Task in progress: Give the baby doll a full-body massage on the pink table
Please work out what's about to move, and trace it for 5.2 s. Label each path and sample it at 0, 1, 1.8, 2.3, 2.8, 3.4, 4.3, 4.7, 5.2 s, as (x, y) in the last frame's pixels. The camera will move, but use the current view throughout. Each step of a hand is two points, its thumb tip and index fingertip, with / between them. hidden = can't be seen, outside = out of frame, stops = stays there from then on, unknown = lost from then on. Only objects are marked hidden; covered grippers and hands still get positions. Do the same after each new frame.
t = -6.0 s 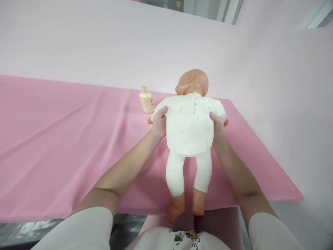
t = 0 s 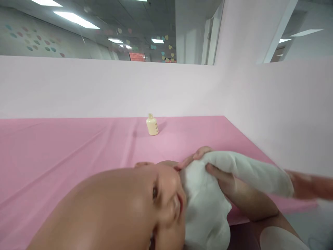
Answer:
baby doll in white onesie: (204, 208) (189, 148) (187, 151) (184, 151) stops
right hand: (207, 165)/(196, 161) (203, 133)/(193, 138) (198, 141)/(199, 143) (186, 123)/(185, 119) (180, 127)/(183, 124) (183, 128)/(181, 123) (188, 125)/(183, 123) (184, 127)/(182, 123) unknown

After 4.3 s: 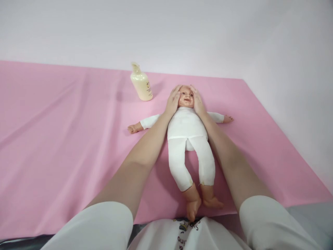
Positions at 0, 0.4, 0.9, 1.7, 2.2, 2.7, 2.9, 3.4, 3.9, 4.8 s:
left hand: (179, 93)/(182, 86) (186, 99)/(186, 87) (181, 95)/(179, 85) (183, 96)/(180, 85) (172, 90)/(174, 86) (184, 98)/(178, 87) (183, 97)/(179, 87) (175, 89)/(178, 88) (183, 95)/(180, 86) (180, 95)/(178, 86)
right hand: (195, 90)/(187, 85) (190, 94)/(186, 86) unknown

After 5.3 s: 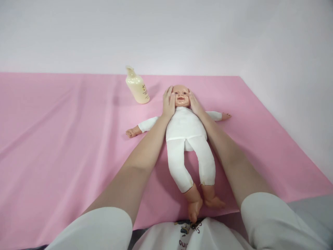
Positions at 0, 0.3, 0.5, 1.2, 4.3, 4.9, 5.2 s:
left hand: (172, 94)/(173, 87) (167, 92)/(172, 90) (168, 92)/(173, 91) (174, 98)/(169, 94) (181, 106)/(171, 92) (150, 79)/(140, 63) (191, 110)/(194, 101)
right hand: (188, 92)/(188, 89) (187, 93)/(188, 89) (190, 92)/(187, 88) (188, 99)/(189, 93) (187, 106)/(189, 93) (189, 107)/(196, 96) (174, 130)/(172, 121)

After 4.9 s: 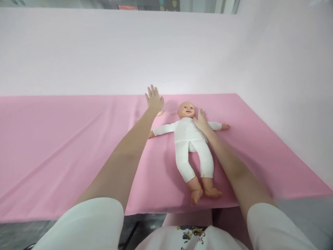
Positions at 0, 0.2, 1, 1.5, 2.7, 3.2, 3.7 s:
left hand: (164, 98)/(158, 88) (193, 119)/(196, 113) (209, 164)/(206, 146) (195, 174)/(203, 161) (191, 153)/(189, 139) (166, 129)/(174, 130) unknown
right hand: (192, 118)/(198, 109) (180, 135)/(179, 128) (191, 126)/(193, 119) (191, 155)/(183, 147) (194, 153)/(192, 140) (210, 129)/(206, 126) (212, 119)/(222, 111)

